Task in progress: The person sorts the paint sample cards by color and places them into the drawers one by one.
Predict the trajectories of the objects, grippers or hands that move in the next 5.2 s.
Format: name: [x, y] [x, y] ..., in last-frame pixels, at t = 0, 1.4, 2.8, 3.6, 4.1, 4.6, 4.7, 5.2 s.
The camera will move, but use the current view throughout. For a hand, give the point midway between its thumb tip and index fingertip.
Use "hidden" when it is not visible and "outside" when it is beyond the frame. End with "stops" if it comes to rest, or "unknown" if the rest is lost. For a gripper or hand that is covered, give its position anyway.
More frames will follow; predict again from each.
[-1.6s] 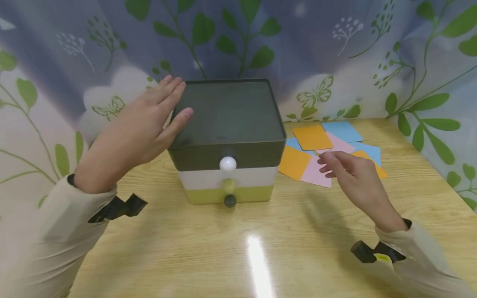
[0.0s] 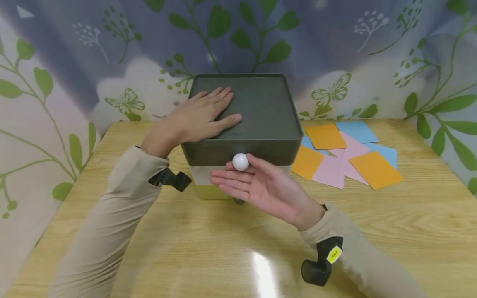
dark green drawer with white knob: [241, 152] [242, 168] [243, 187] [243, 188] [246, 184] stops
orange paint sample card: [306, 163] [306, 163] [306, 163] [306, 163] [306, 163] [311, 159] [312, 158] [318, 160]
right hand: [235, 159] [238, 185] [238, 224] [240, 237] [295, 207] [305, 162] [305, 162] [318, 152]

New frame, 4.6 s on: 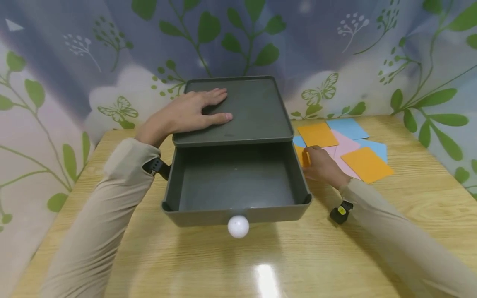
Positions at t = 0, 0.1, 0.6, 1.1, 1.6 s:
orange paint sample card: [303, 156] [303, 156] [309, 157] [329, 135] hidden
right hand: [298, 161] [298, 161] [310, 150] [346, 132] unknown

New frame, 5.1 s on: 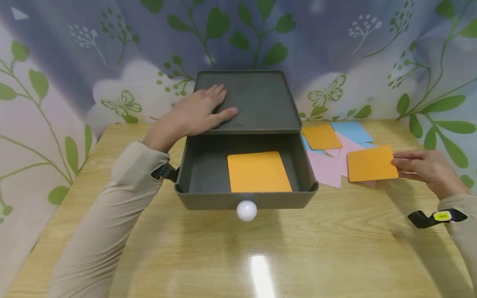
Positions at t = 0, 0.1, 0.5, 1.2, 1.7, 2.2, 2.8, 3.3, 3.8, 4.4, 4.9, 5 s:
orange paint sample card: [372, 164] [370, 164] [361, 157] [349, 148] [343, 152] [252, 164] stops
pink paint sample card: [361, 177] [361, 177] [361, 177] [361, 177] [361, 177] [361, 177] [361, 177] [361, 177] [361, 177] [365, 168] [367, 164] [370, 165]
right hand: [380, 157] [380, 159] [378, 157] [372, 146] [368, 146] [344, 145] [337, 147] [334, 141] [330, 141] [317, 148] stops

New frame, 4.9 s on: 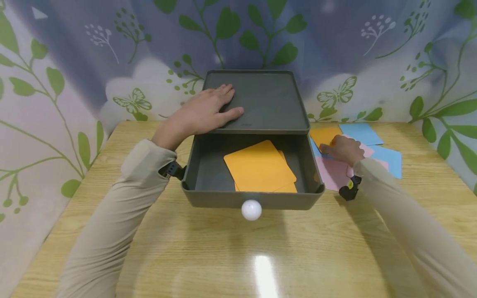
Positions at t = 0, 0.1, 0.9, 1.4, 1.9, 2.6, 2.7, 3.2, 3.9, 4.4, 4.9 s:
dark green drawer with white knob: [252, 171] [252, 171] [252, 171] [252, 171] [252, 171] [252, 171] [252, 171] [252, 171] [253, 171] [253, 163] [253, 146]
orange paint sample card: [325, 137] [323, 139] [330, 156] [352, 135] [323, 146] [253, 172] [253, 172] [253, 172] [253, 172] [253, 172] hidden
pink paint sample card: [332, 174] [330, 175] [335, 192] stops
pink paint sample card: [376, 167] [379, 169] [364, 184] [375, 189] stops
right hand: [322, 149] [323, 150] [332, 157] [357, 131] unknown

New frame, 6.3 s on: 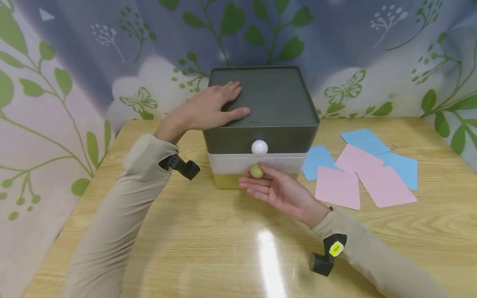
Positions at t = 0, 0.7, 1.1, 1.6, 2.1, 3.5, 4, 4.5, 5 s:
white drawer with green knob: [257, 164] [257, 179] [259, 188] stops
pink paint sample card: [338, 188] [338, 188] [338, 188] [338, 188] [338, 188] [336, 189] [339, 201] [349, 183] [363, 169]
right hand: [254, 167] [252, 198] [256, 219] [255, 223] [263, 224] [334, 185] [338, 187] [361, 170] [380, 162]

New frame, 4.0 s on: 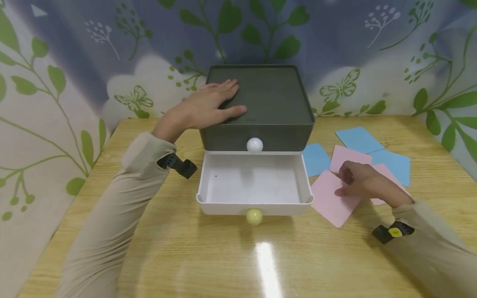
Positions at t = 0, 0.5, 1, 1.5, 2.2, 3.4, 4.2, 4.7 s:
pink paint sample card: [335, 198] [344, 180] [358, 166] [346, 174] [262, 181] stops
pink paint sample card: [387, 180] [387, 180] [387, 180] [387, 180] [387, 180] [375, 181] [376, 182] [363, 176]
right hand: [334, 185] [356, 167] [374, 159] [362, 161] [331, 169] [375, 178] [385, 173] [377, 166]

